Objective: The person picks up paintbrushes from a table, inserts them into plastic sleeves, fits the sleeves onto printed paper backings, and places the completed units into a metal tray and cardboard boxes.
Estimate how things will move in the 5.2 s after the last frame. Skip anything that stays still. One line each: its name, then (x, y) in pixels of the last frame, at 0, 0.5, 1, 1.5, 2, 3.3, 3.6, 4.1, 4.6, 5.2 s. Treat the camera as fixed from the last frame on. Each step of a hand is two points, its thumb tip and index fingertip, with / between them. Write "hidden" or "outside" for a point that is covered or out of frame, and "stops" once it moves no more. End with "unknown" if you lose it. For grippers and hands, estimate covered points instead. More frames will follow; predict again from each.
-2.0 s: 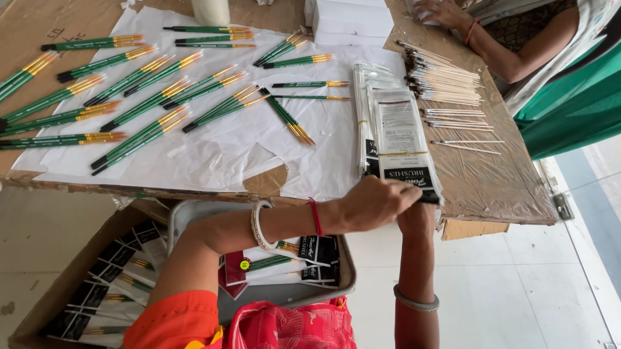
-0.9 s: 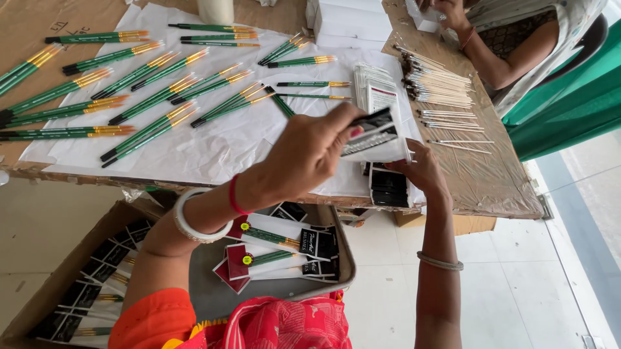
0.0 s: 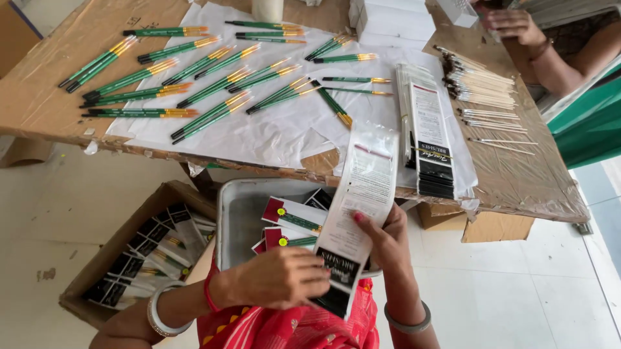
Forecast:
printed plastic brush sleeve: (357, 215) (314, 229) (305, 254) (299, 246) (294, 244) (326, 193) (329, 192) (330, 194) (325, 228) (321, 235)
bunch of green paintbrushes: (332, 104) (332, 104) (332, 104) (337, 99) (343, 117) (329, 194) (341, 194) hidden hidden hidden
left hand: (312, 307)/(326, 284) (311, 217)/(309, 188) (296, 259)/(296, 248) (289, 258)/(296, 246) (283, 252)/(285, 236) (315, 199)/(316, 190) (311, 202)/(318, 192) (309, 207)/(320, 197) (304, 205)/(293, 154) (312, 224)/(323, 207)
right hand: (365, 217)/(359, 198) (312, 246)/(313, 225) (326, 209)/(318, 213) (339, 111)/(351, 102) (363, 128)/(360, 125) (349, 178)/(341, 167) (355, 217)/(367, 186) (345, 220)/(357, 189) (322, 242)/(333, 213) (322, 248)/(336, 221)

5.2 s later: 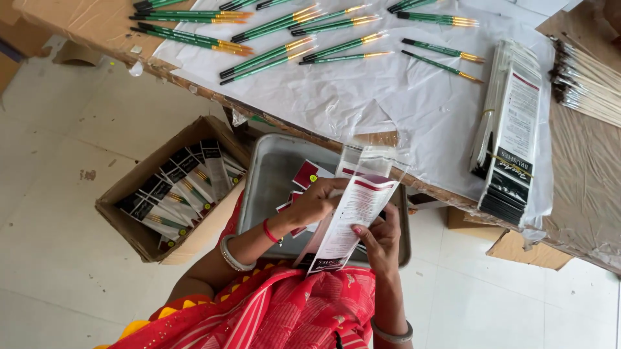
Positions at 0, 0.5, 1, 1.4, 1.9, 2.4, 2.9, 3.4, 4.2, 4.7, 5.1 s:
printed plastic brush sleeve: (354, 211) (353, 232) (356, 245) (347, 245) (339, 249) (343, 240) (356, 218) stops
printed plastic brush sleeve: (342, 184) (347, 190) (371, 194) (363, 190) (342, 213) (334, 202) (356, 172) (345, 183) (361, 136) (363, 138) (377, 167)
bunch of green paintbrushes: (442, 58) (442, 58) (442, 58) (442, 58) (442, 58) (442, 58) (442, 58) (442, 58) (450, 39) (519, 90) (460, 122)
left hand: (351, 201)/(367, 185) (362, 200)/(371, 192) (371, 220)/(387, 200) (359, 214)/(375, 200) (342, 227)/(360, 223) (346, 212)/(346, 203) (348, 187)/(358, 157) (339, 205)/(338, 197) (359, 134)/(360, 127) (359, 157)/(368, 136) (371, 181)/(378, 164)
right hand: (356, 227)/(376, 201) (404, 217)/(415, 209) (432, 212)/(430, 203) (411, 233)/(413, 217) (398, 230)/(396, 230) (379, 226)/(385, 213) (371, 214)/(373, 191) (382, 162)/(367, 154) (450, 44)/(446, 38) (473, 106)/(472, 98) (427, 135)/(433, 114)

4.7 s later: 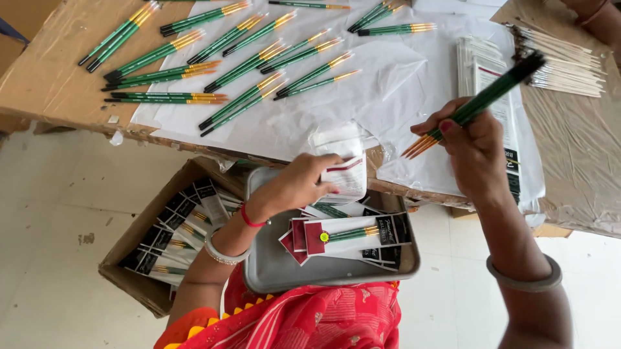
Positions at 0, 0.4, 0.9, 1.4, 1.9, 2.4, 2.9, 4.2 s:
printed plastic brush sleeve: (340, 167) (357, 196) (350, 191) (360, 221) (347, 250) (345, 271) (344, 266) (381, 232)
printed plastic brush sleeve: hidden hidden hidden (313, 264) (322, 237) (359, 209) (348, 214) (285, 199)
bunch of green paintbrushes: (475, 105) (420, 156) (359, 193) hidden hidden hidden hidden hidden
left hand: (340, 186)/(344, 164) (353, 212)/(356, 195) (340, 203)/(342, 194) (352, 211)/(360, 176) (350, 218)/(362, 206) (364, 244)/(373, 224) (348, 238)/(362, 219) (294, 198)/(293, 181)
right hand: (438, 123)/(435, 116) (395, 166)/(396, 147) (399, 220)/(401, 192) (352, 240)/(352, 228) (358, 250)/(355, 245) (371, 233)/(367, 220) (430, 257)/(424, 244) (372, 253)/(376, 232)

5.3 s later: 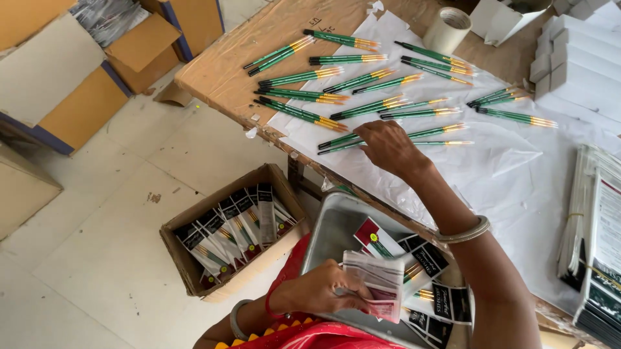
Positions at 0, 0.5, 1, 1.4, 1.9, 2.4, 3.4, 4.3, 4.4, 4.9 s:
printed plastic brush sleeve: (374, 284) (371, 283) (410, 233) (422, 257) (421, 255) (404, 299) (385, 317) (416, 337) (416, 337) (397, 326)
printed plastic brush sleeve: hidden hidden hidden hidden hidden (367, 330) (437, 282) (451, 289) (449, 289) (424, 284)
bunch of green paintbrushes: (357, 139) (379, 139) (587, 259) (516, 292) (429, 279) (427, 273) hidden hidden hidden hidden
left hand: (366, 315)/(371, 305) (361, 307)/(367, 300) (385, 267)/(401, 249) (405, 285)/(407, 273) (401, 278)/(407, 275) (403, 289)/(415, 250) (412, 306)/(424, 305) (432, 332)/(452, 320) (427, 332)/(453, 314) (411, 308)/(431, 300)
right hand: (364, 146)/(357, 130) (388, 143)/(377, 134) (502, 248)/(506, 240) (498, 278)/(529, 250) (459, 323)/(490, 299) (391, 315)/(393, 300) (393, 328)/(398, 311) (458, 322)/(462, 312) (490, 335)/(491, 324) (447, 331)/(452, 326)

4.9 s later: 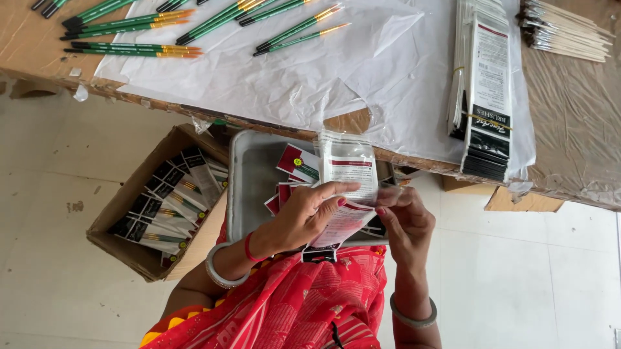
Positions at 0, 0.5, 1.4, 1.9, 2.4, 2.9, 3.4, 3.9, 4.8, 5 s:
printed plastic brush sleeve: (346, 174) (351, 185) (297, 146) (342, 184) (324, 182) (307, 112) (301, 113) (300, 109) (345, 158) (356, 169)
bunch of green paintbrushes: (300, 32) (300, 32) (300, 32) (300, 32) (300, 32) (300, 32) (316, 30) (439, 49) (356, 180) hidden
left hand: (341, 201)/(357, 185) (326, 214)/(340, 209) (304, 174)/(303, 148) (332, 190)/(334, 161) (320, 182)/(329, 165) (294, 97)/(293, 90) (291, 95)/(290, 88) (300, 115)/(300, 106) (346, 180)/(348, 167) (348, 186)/(346, 178)
right hand: (384, 208)/(387, 202) (387, 208)/(383, 211) (343, 230)/(344, 192) (361, 179)/(351, 168) (344, 157)/(336, 159) (356, 48)/(353, 44) (319, 31)/(316, 27) (416, 82)/(410, 76) (372, 187)/(376, 170) (355, 202)/(366, 181)

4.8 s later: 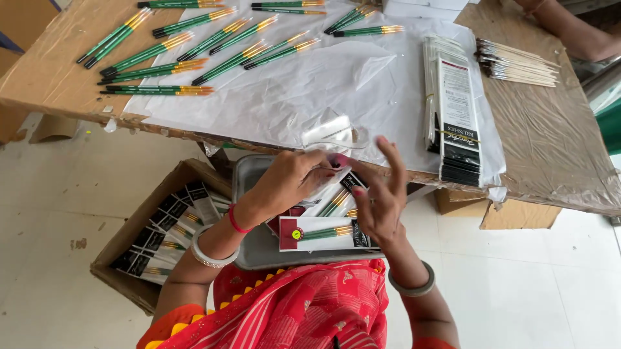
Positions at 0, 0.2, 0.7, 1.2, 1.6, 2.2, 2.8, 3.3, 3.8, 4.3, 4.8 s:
printed plastic brush sleeve: (330, 155) (341, 167) (341, 209) (338, 229) (341, 239) (332, 238) (325, 237) (370, 211) (354, 201) stops
printed plastic brush sleeve: hidden hidden (311, 192) (338, 173) (350, 184) (322, 181) (321, 177) (266, 139) (295, 175) (281, 196) (273, 199)
bunch of green paintbrushes: (337, 163) hidden hidden hidden hidden hidden hidden (367, 211) (363, 207) (359, 204) (355, 200)
bunch of green paintbrushes: (156, 90) (156, 90) (156, 90) (156, 90) (156, 90) (156, 90) (156, 90) (156, 90) (156, 90) (165, 83) (261, 43)
left hand: (332, 175)/(333, 164) (334, 179)/(332, 173) (319, 172)/(334, 166) (342, 194)/(349, 184) (344, 223)/(357, 209) (328, 204)/(333, 194) (321, 203)/(320, 197) (283, 154)/(272, 115) (295, 199)/(297, 181) (281, 222)/(286, 212) (276, 220)/(280, 212)
right hand: (354, 179)/(355, 163) (343, 200)/(351, 181) (341, 224)/(336, 219) (372, 195)/(377, 188) (371, 201)/(368, 194) (367, 208)/(368, 205) (358, 204)/(359, 202) (331, 229)/(337, 191) (308, 160)/(309, 169) (177, 88)/(175, 77) (264, 60)/(250, 51)

